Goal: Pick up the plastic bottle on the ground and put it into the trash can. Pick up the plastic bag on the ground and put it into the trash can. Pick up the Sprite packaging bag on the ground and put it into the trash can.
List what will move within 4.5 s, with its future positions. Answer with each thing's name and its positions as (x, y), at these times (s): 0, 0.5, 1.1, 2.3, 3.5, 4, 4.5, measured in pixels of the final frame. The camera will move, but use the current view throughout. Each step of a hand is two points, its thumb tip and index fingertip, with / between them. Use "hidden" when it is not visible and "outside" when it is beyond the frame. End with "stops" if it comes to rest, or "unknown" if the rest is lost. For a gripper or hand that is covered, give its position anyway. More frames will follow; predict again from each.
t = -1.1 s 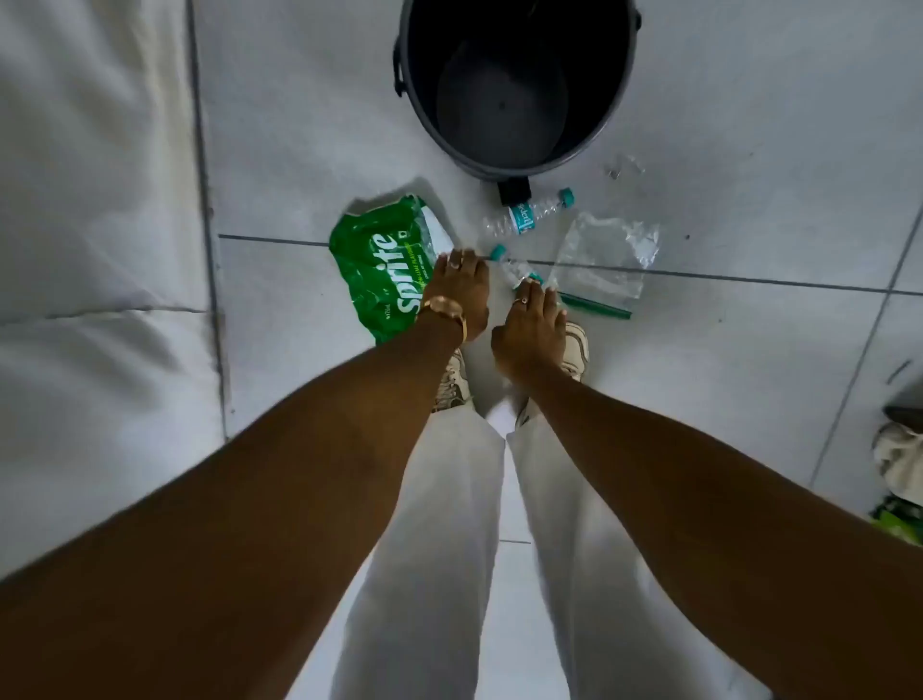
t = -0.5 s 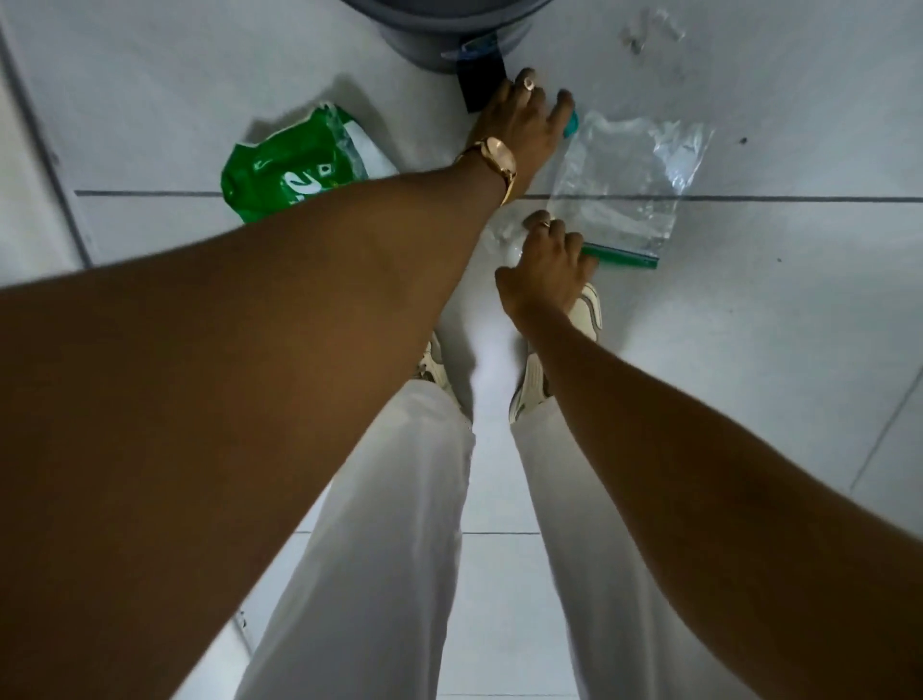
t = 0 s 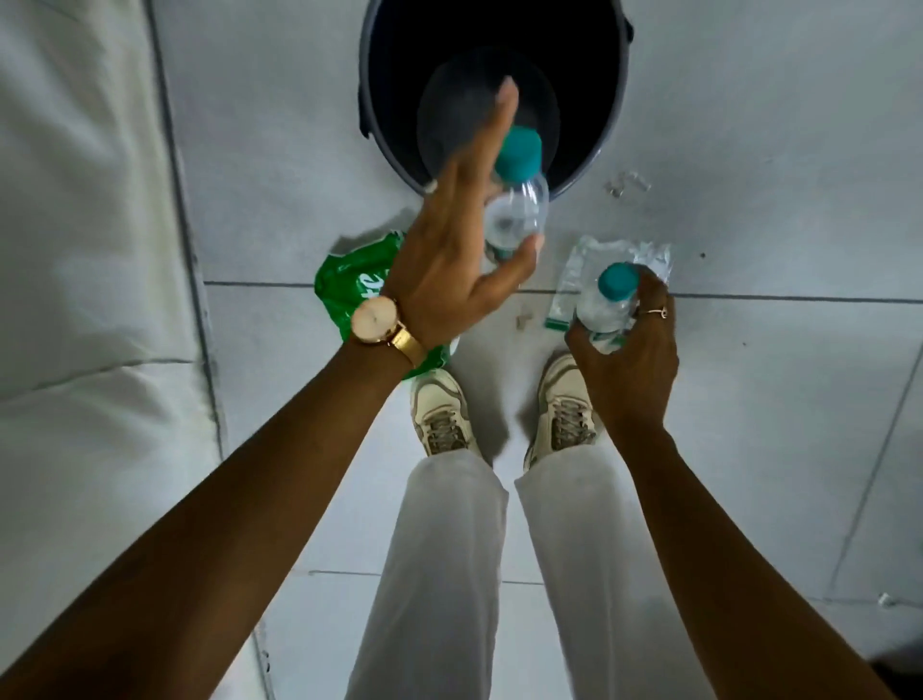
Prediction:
clear plastic bottle with teal cap: (513, 205) (487, 84) hidden hidden hidden hidden hidden
clear plastic bottle with teal cap: (607, 307) (533, 87) hidden hidden hidden hidden hidden
clear zip bag with green seal: (606, 274) (606, 274) (606, 274) (572, 69) (460, 97) (460, 97) hidden
green Sprite packaging bag: (368, 289) (368, 289) (368, 289) (368, 289) (384, 316) (259, 214) (458, 128)
left hand: (537, 206)/(516, 84) (503, 109)/outside (510, 111)/(476, 62) (542, 22)/(515, 28) (376, 323)/(345, 320) (245, 198)/(220, 190) (454, 193)/(441, 140)
right hand: (568, 314)/(626, 264) (503, 118)/(563, 53) (618, 270)/(658, 278) (657, 142)/(687, 121) (427, 316)/(457, 288) (437, 192)/(451, 154) (538, 107)/(576, 103)

